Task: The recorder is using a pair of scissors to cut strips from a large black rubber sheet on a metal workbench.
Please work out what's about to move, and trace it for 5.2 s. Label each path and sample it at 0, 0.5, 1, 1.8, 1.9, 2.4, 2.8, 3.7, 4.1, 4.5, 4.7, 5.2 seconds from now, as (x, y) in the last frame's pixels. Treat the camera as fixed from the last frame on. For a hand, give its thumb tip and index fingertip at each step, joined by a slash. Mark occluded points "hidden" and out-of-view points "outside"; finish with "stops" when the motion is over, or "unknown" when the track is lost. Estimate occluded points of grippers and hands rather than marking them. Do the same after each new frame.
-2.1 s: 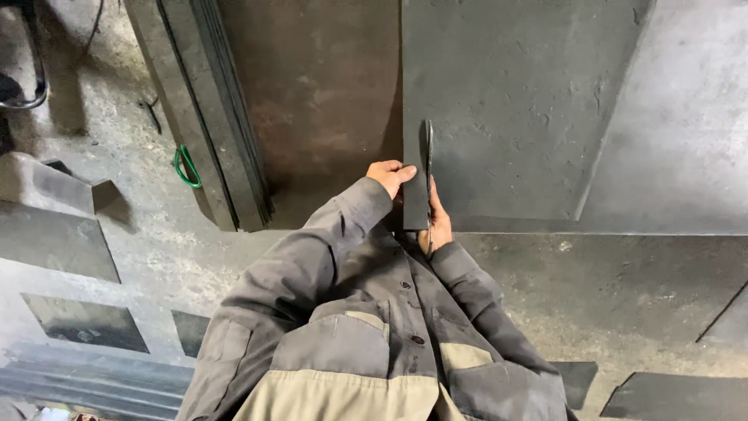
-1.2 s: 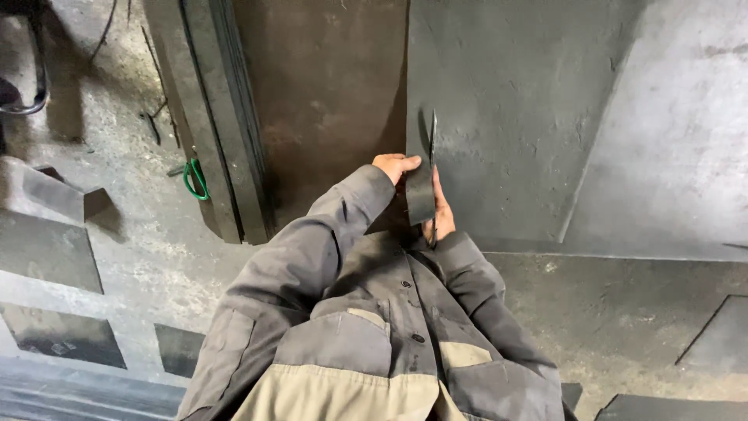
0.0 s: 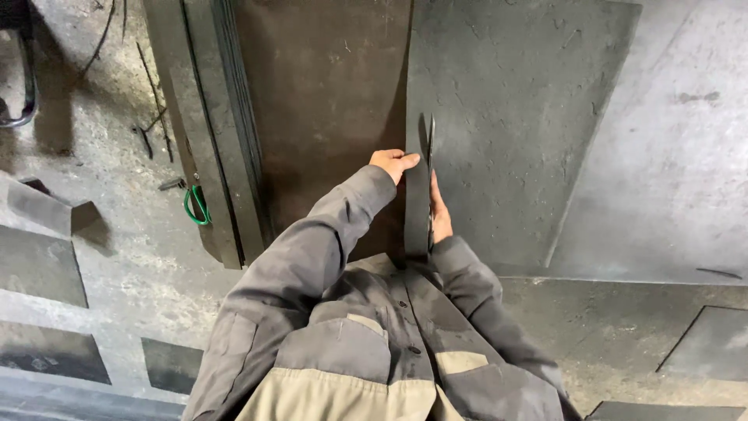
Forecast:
large metal scissors: (431, 173) (428, 172) (436, 179) (435, 149) (434, 150) (441, 132) (435, 133) (444, 110) (448, 108) (455, 101) (492, 141) (419, 231)
large black rubber sheet: (514, 131) (519, 127) (524, 138) (533, 132) (530, 135) (526, 156) (530, 151) (528, 168) (532, 163) (397, 154) stops
black rubber strip: (417, 175) (415, 174) (423, 164) (421, 160) (420, 157) (427, 166) (421, 160) (422, 159) (425, 155) (417, 148) (406, 174) (347, 314)
left hand: (417, 155)/(418, 158) (416, 160)/(417, 165) (426, 129)/(426, 134) (424, 135)/(427, 141) (424, 132)/(426, 138) (424, 119)/(425, 128) (420, 119)/(422, 126) (424, 93)/(423, 102) (428, 93)/(425, 102) (417, 106)/(420, 112) (388, 160)/(397, 162) (318, 328)/(333, 311)
right hand: (411, 206)/(431, 172) (407, 200)/(427, 169) (415, 206)/(436, 174) (420, 180)/(440, 150) (420, 178)/(439, 149) (424, 167)/(443, 133) (420, 163)/(438, 130) (431, 142)/(444, 108) (431, 133)/(444, 102) (444, 140)/(454, 114) (459, 170)/(491, 147) (389, 295)/(392, 262)

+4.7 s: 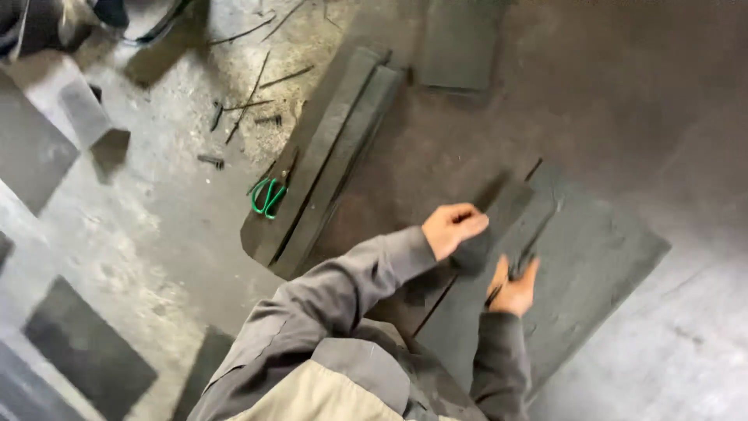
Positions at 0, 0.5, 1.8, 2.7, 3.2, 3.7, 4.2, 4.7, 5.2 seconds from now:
large metal scissors: (525, 251) (459, 292) (402, 233) (402, 233) (402, 233) (402, 233) (402, 233) (402, 233) (457, 249)
black rubber strip: (479, 240) (372, 345) (263, 161) (279, 154) (285, 165) (288, 184) (378, 92) stops
left hand: (483, 222)/(485, 227) (408, 325)/(417, 317) (289, 261)/(286, 253) (279, 267)/(270, 264) (286, 278)/(276, 272) (293, 291)/(283, 283) (287, 287)/(270, 275) (270, 220)/(262, 203) (314, 225)/(314, 216)
right hand: (501, 259)/(532, 255) (440, 330)/(448, 303) (321, 106)/(328, 118) (353, 94)/(368, 82) (347, 92)/(377, 62) (349, 93)/(356, 80) (370, 144)/(389, 117) (426, 232)/(456, 219) (453, 256)/(483, 256)

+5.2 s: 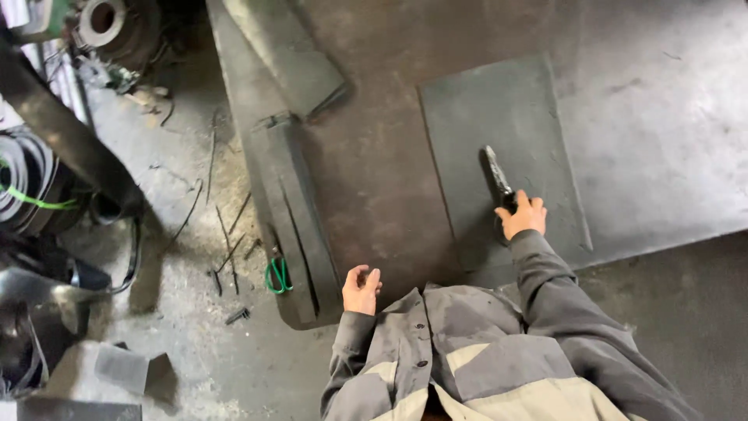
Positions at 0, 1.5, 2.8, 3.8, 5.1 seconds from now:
large metal scissors: (501, 185) (584, 209) (549, 183) (554, 168) (523, 189)
large black rubber sheet: (503, 158) (572, 126) (572, 121) (566, 117) (558, 122)
left hand: (376, 272)/(370, 267) (485, 200)/(478, 205) (484, 199)/(481, 202) (477, 192)/(476, 197) (467, 198)/(465, 203)
right hand: (498, 211)/(520, 193) (545, 269)/(535, 258) (511, 243)/(498, 237) (506, 237)/(508, 216) (485, 254)/(487, 231)

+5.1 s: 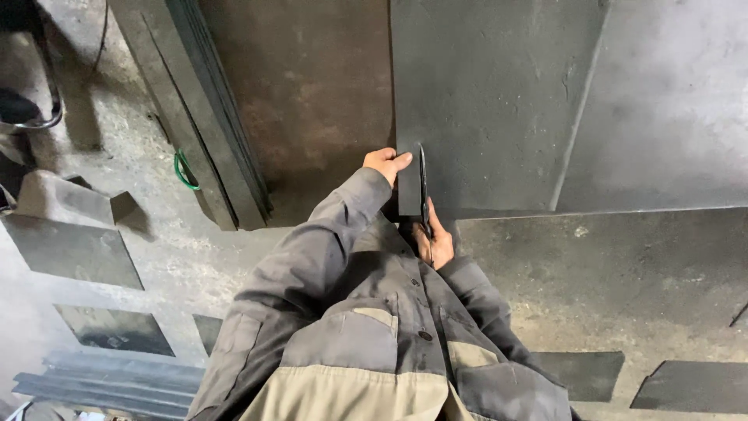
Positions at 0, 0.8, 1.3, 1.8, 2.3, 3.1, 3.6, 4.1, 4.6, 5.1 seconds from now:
large metal scissors: (425, 196) (429, 169) (428, 167) (438, 164) (435, 143) (454, 124) (452, 121) (453, 130) (458, 98) (452, 99)
large black rubber sheet: (493, 99) (498, 98) (502, 94) (512, 84) (516, 79) (532, 76) (534, 74) (534, 78) (537, 87) (535, 78)
black rubber strip: (408, 181) (418, 177) (414, 174) (424, 165) (423, 159) (441, 144) (438, 141) (438, 123) (443, 118) (435, 113)
left hand: (411, 153)/(411, 158) (413, 157)/(417, 160) (412, 160)/(413, 166) (421, 137)/(422, 142) (423, 141)/(427, 144) (438, 114)/(439, 118) (437, 117)/(440, 121) (440, 79)/(440, 85) (442, 90)/(445, 97) (438, 83)/(440, 92)
right hand: (418, 227)/(429, 198) (417, 199)/(430, 167) (413, 200)/(432, 168) (422, 194)/(438, 160) (421, 177)/(438, 142) (432, 160)/(453, 124) (431, 157)/(451, 121) (434, 159)/(455, 129) (436, 134)/(455, 98) (433, 130)/(455, 97)

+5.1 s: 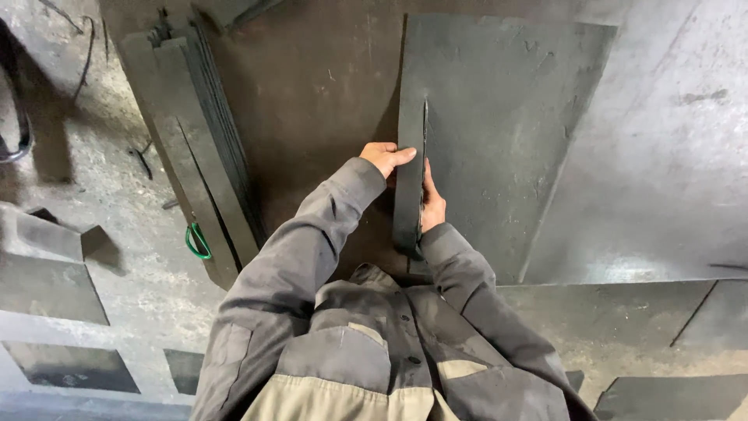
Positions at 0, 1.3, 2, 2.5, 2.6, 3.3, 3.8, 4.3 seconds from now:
large metal scissors: (424, 161) (427, 141) (434, 120) (430, 123) (425, 125) (438, 273) (457, 235) (181, 194)
large black rubber sheet: (497, 146) (496, 166) (491, 182) (493, 182) (455, 194) stops
black rubber strip: (409, 173) (411, 165) (416, 173) (412, 175) (409, 177) (385, 326) (356, 280) (221, 231)
left hand: (411, 148)/(414, 154) (412, 123)/(409, 124) (416, 111)/(418, 116) (417, 114)/(418, 121) (412, 119)/(414, 126) (368, 349)/(370, 332) (306, 345)/(313, 330) (266, 306)/(261, 294)
right hand: (407, 188)/(427, 159) (406, 175)/(426, 143) (418, 151)/(431, 118) (410, 149)/(427, 119) (409, 151)/(423, 126) (413, 308)/(429, 262) (445, 241)/(449, 228) (178, 192)/(146, 171)

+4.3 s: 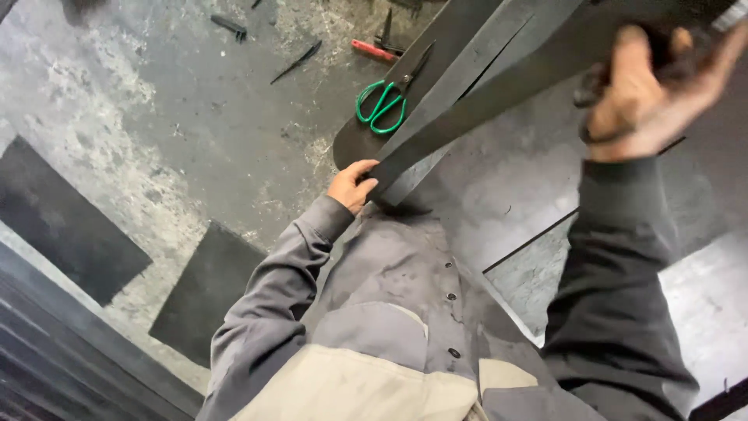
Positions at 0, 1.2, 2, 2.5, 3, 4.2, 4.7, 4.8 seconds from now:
large metal scissors: (666, 64) (593, 16) (514, 269) (524, 269) (520, 277) (543, 238) (533, 234) (533, 233)
large black rubber sheet: (561, 257) (561, 257) (561, 257) (604, 212) (627, 217) stops
black rubber strip: (497, 96) (488, 68) (615, 18) stops
left hand: (378, 184)/(381, 168) (367, 175)/(359, 162) (452, 204)/(446, 198) (488, 231)/(472, 222) (533, 204)/(520, 203) (541, 197)/(534, 197) stops
right hand: (645, 54)/(724, 23) (572, 21)/outside (501, 268)/(495, 265) (522, 277)/(515, 263) (512, 292)/(515, 277) (537, 249)/(536, 232) (527, 246)/(525, 231) (526, 245)/(526, 231)

